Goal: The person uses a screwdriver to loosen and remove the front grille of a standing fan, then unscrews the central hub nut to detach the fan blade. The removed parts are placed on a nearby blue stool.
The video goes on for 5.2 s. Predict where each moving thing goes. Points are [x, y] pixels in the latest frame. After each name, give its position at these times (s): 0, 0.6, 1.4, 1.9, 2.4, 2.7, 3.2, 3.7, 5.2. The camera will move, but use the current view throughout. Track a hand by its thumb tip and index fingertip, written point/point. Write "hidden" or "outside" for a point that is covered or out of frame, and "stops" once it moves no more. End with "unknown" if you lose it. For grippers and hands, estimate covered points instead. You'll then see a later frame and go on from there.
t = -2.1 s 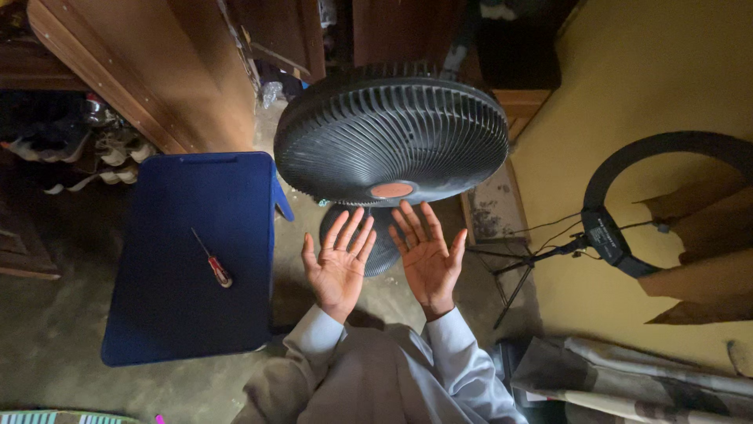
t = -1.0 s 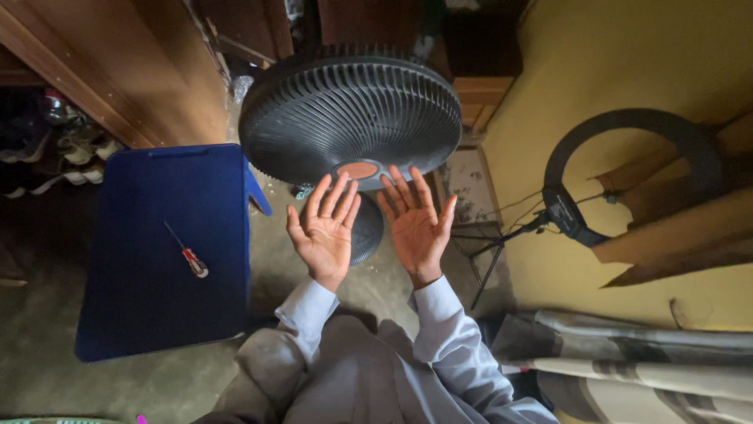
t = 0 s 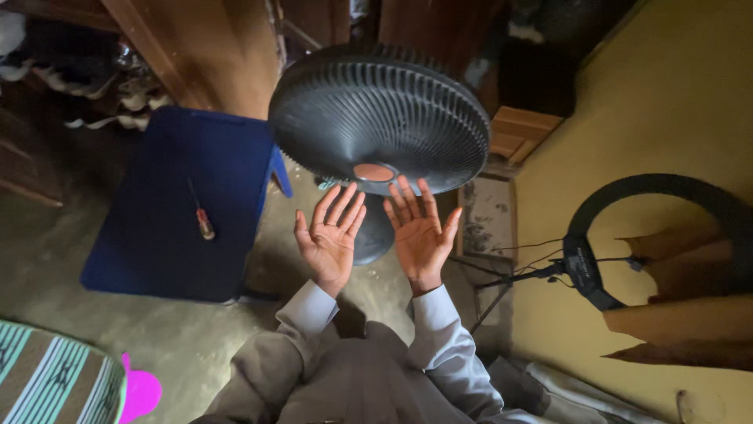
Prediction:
red and white handled screwdriver: [201, 214] [201, 214] [201, 214] [219, 241] [239, 244] [231, 216] [233, 172] [296, 162] [361, 160]
black standing fan: [381, 80] [381, 80] [381, 80] [381, 80] [381, 80] [381, 80] [381, 80] [381, 80] [386, 95]
left hand: [296, 212]/[337, 187] [217, 226]/[259, 200] [211, 270]/[228, 259] [220, 247]/[231, 255] [223, 253]/[238, 248] [225, 234]/[238, 231] [241, 191]/[255, 184] [301, 181]/[311, 175] [309, 98]/[331, 67]
right hand: [462, 210]/[419, 180] [365, 211]/[329, 189] [254, 244]/[251, 247] [233, 259]/[238, 254] [242, 261]/[246, 259] [245, 237]/[243, 237] [252, 208]/[247, 202] [305, 194]/[300, 187] [365, 189]/[360, 178]

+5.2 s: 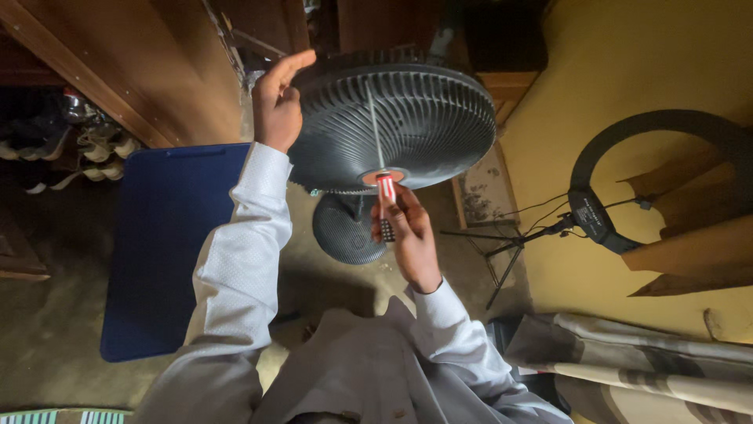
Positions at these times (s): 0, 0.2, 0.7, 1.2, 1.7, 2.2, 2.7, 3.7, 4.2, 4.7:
red and white handled screwdriver: [384, 174] [392, 174] [422, 175] [409, 161] [407, 155] [406, 153] [411, 156] [407, 151] [408, 157] [413, 156]
round black front fan grille: [388, 135] [391, 130] [380, 124] stops
black standing fan: [386, 80] [390, 74] [382, 68] [379, 68] [380, 67] [378, 65] [378, 65] [379, 63] [382, 67] [381, 70]
left hand: [290, 99]/[309, 56] [290, 87]/[302, 54] [357, 64]/[360, 39] [380, 70]/[395, 45] [385, 77]/[393, 65] [405, 92]/[390, 61] [406, 91]/[391, 60] [409, 90]/[393, 58] [412, 92]/[397, 61] [412, 97]/[397, 63]
right hand: [387, 199]/[376, 185] [399, 200]/[388, 184] [435, 203]/[423, 187] [414, 190]/[406, 173] [420, 177]/[406, 166] [433, 172]/[398, 160] [423, 176]/[410, 170] [427, 164]/[419, 145] [423, 165]/[406, 141] [429, 166]/[408, 150]

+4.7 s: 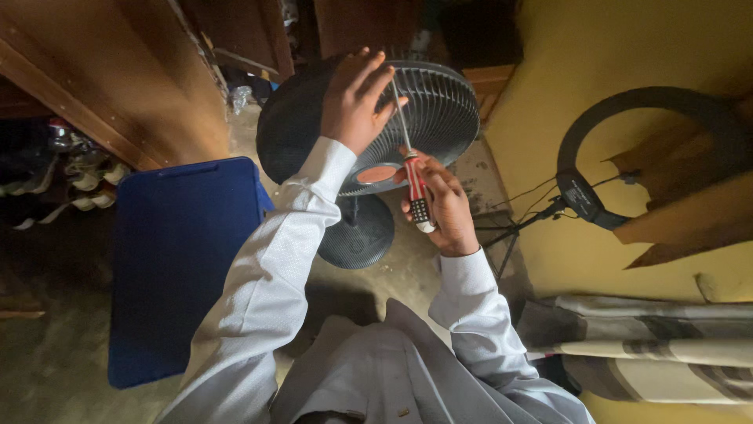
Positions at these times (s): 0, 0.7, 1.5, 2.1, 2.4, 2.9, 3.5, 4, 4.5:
red and white handled screwdriver: [411, 157] [441, 154] [501, 134] [487, 172] [485, 161] [475, 158] [469, 151] [479, 150] [483, 147]
round black front fan grille: [371, 132] [390, 127] [352, 106] [333, 117] [330, 115] [322, 114] [324, 104] [342, 104] [348, 107]
black standing fan: [372, 77] [394, 70] [364, 41] [347, 50] [339, 50] [334, 51] [332, 41] [348, 39] [348, 45]
left hand: [405, 100]/[389, 69] [421, 91]/[425, 59] [487, 69]/[490, 54] [453, 112]/[473, 50] [443, 114]/[444, 80] [434, 114]/[445, 81] [434, 110]/[443, 88] [458, 94]/[455, 98] [471, 89]/[468, 94]
right hand: [426, 165]/[405, 152] [453, 157]/[434, 145] [513, 150]/[496, 123] [485, 185]/[486, 173] [488, 171]/[483, 160] [477, 172]/[472, 157] [484, 164]/[468, 155] [500, 160]/[484, 158] [500, 158]/[485, 154]

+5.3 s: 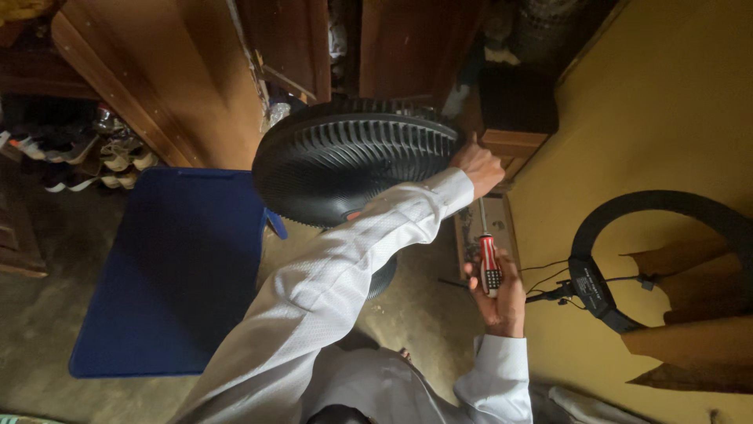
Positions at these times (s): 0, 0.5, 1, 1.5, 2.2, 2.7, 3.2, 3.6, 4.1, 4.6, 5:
red and white handled screwdriver: [486, 236] [490, 238] [495, 240] [503, 241] [522, 257] [481, 361] [105, 372] [56, 316] [100, 277] [117, 269] [141, 339]
round black front fan grille: [356, 172] [353, 175] [346, 183] [346, 181] [344, 182] [388, 213] stops
black standing fan: [362, 119] [358, 121] [353, 124] [351, 124] [351, 123] [407, 180] stops
left hand: [484, 176]/[480, 179] [484, 176]/[480, 178] [479, 177]/[474, 181] [481, 180]/[474, 184] [474, 196]/[472, 188] [421, 309]/[425, 306] [231, 345]/[234, 339] [217, 345]/[221, 345] [207, 346]/[205, 351] [223, 339]/[218, 349] [200, 335]/[202, 342]
right hand: [503, 256]/[493, 252] [502, 256]/[488, 242] [495, 257]/[482, 248] [501, 256]/[480, 248] [504, 265]/[486, 253] [470, 341]/[454, 334] [306, 342]/[301, 336] [250, 335]/[254, 328] [223, 341]/[224, 337] [220, 340]/[222, 337] [248, 331]/[243, 319]

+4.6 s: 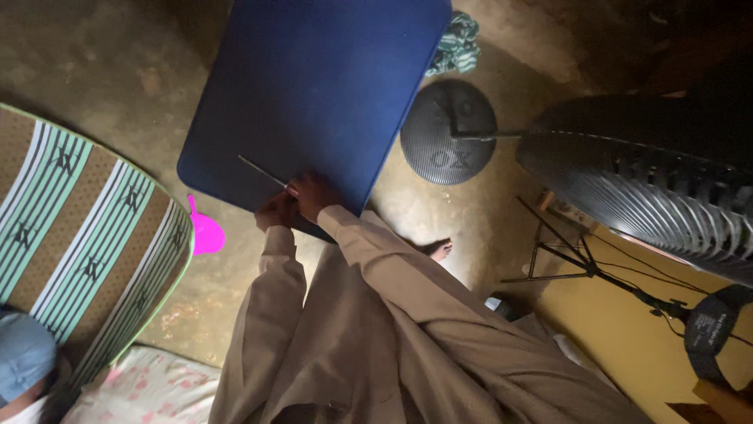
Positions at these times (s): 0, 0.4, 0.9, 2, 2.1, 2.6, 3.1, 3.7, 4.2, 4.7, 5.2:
red and white handled screwdriver: [287, 187] [269, 254] stops
round black front fan grille: [641, 212] [641, 212] [641, 212] [632, 202] [635, 197] [623, 180] [619, 176] [604, 215] [646, 252] [651, 235] [591, 202]
black standing fan: [647, 147] [647, 147] [647, 147] [706, 92] [708, 89] [701, 80] [703, 79] [678, 125] [730, 157] [745, 142] [684, 129]
left hand: [293, 188]/[283, 193] [275, 181]/[271, 185] [380, 183]/[374, 168] [558, 211]/[534, 108] [557, 205]/[534, 105] [571, 201]/[553, 96] [546, 188]/[522, 85] [508, 227]/[497, 127] [514, 239]/[510, 148] [403, 129]/[456, 131] [431, 134]/[470, 156]
right hand: [291, 189]/[291, 182] [328, 195]/[324, 176] [541, 264]/[515, 251] [718, 304]/outside [721, 307]/outside [674, 265]/outside [683, 275]/outside [696, 314]/outside [742, 372]/outside outside [749, 359]/outside

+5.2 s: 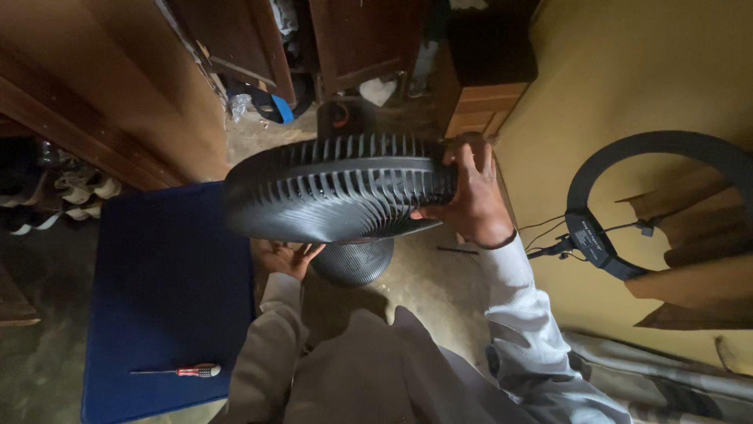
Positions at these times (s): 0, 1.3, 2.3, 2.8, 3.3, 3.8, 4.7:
round black front fan grille: [341, 206] [302, 238] [251, 330] [210, 284] [185, 263] [182, 259] [173, 257]
black standing fan: [345, 146] [381, 163] stops
left hand: [255, 236]/[272, 231] [178, 304]/[202, 265] outside/[181, 423] [196, 364]/[168, 371] [209, 328]/[169, 323] [202, 317]/[177, 315] [192, 322]/[183, 322]
right hand: [417, 218]/[451, 157] [381, 232]/[402, 176] [328, 267]/[327, 252] [291, 264]/[294, 247] [257, 264]/[261, 249] [257, 275]/[261, 253] [250, 287]/[260, 262]

